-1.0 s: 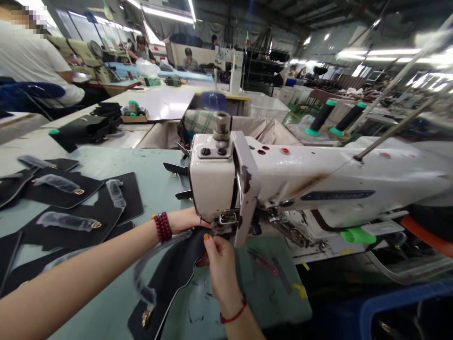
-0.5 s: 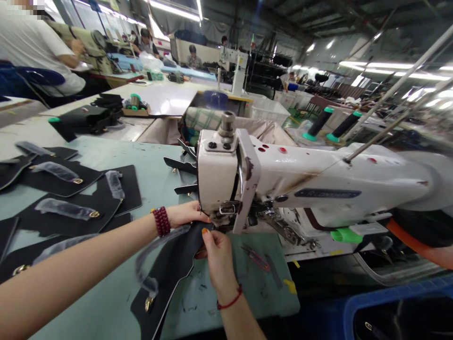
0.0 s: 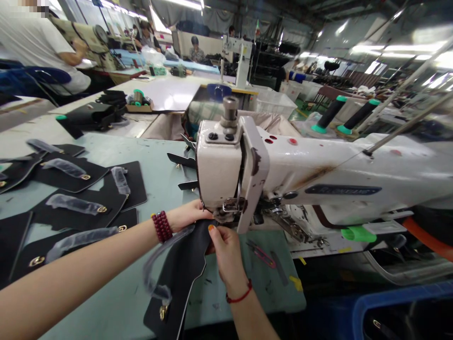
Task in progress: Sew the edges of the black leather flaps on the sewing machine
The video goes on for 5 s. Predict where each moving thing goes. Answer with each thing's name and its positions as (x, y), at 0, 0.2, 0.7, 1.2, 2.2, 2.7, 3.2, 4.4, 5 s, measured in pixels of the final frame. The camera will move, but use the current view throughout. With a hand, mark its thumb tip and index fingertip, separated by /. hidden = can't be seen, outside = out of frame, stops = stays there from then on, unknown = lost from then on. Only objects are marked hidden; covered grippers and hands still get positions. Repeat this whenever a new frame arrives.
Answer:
black leather flap with plastic-wrapped handle: (181, 269) (190, 276) (204, 275) (208, 273) (211, 273) (209, 265) (211, 275) (209, 267) (209, 249)
left hand: (218, 219)/(223, 216) (219, 218)/(224, 216) (219, 217)/(226, 212) (221, 216)/(226, 211) (221, 217)/(227, 211) (196, 221)/(200, 212) unknown
right hand: (210, 225)/(209, 242) (213, 226)/(212, 243) (215, 227)/(217, 245) (217, 226)/(216, 240) (218, 228)/(224, 244) (222, 256)/(234, 273) (220, 261)/(223, 279) (223, 249)/(227, 273) (224, 231)/(226, 250)

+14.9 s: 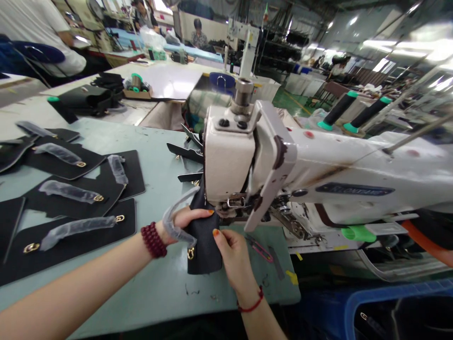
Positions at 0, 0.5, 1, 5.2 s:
right hand: (214, 230)/(219, 249) (214, 227)/(218, 245) (214, 226)/(219, 244) (218, 222)/(214, 236)

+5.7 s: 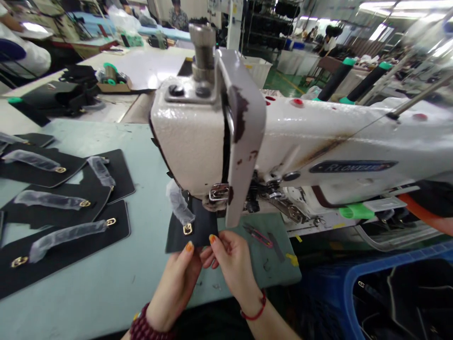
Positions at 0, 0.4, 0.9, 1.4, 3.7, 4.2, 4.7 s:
black leather flap with plastic-wrapped handle: (192, 210) (191, 212) (191, 212) (189, 204) hidden (174, 219) (172, 217)
right hand: (208, 235)/(208, 251) (213, 242)/(212, 247) (214, 236)/(216, 250) (214, 221)/(213, 236) (219, 235)/(220, 254) (222, 217)/(220, 236) (207, 216)/(212, 234)

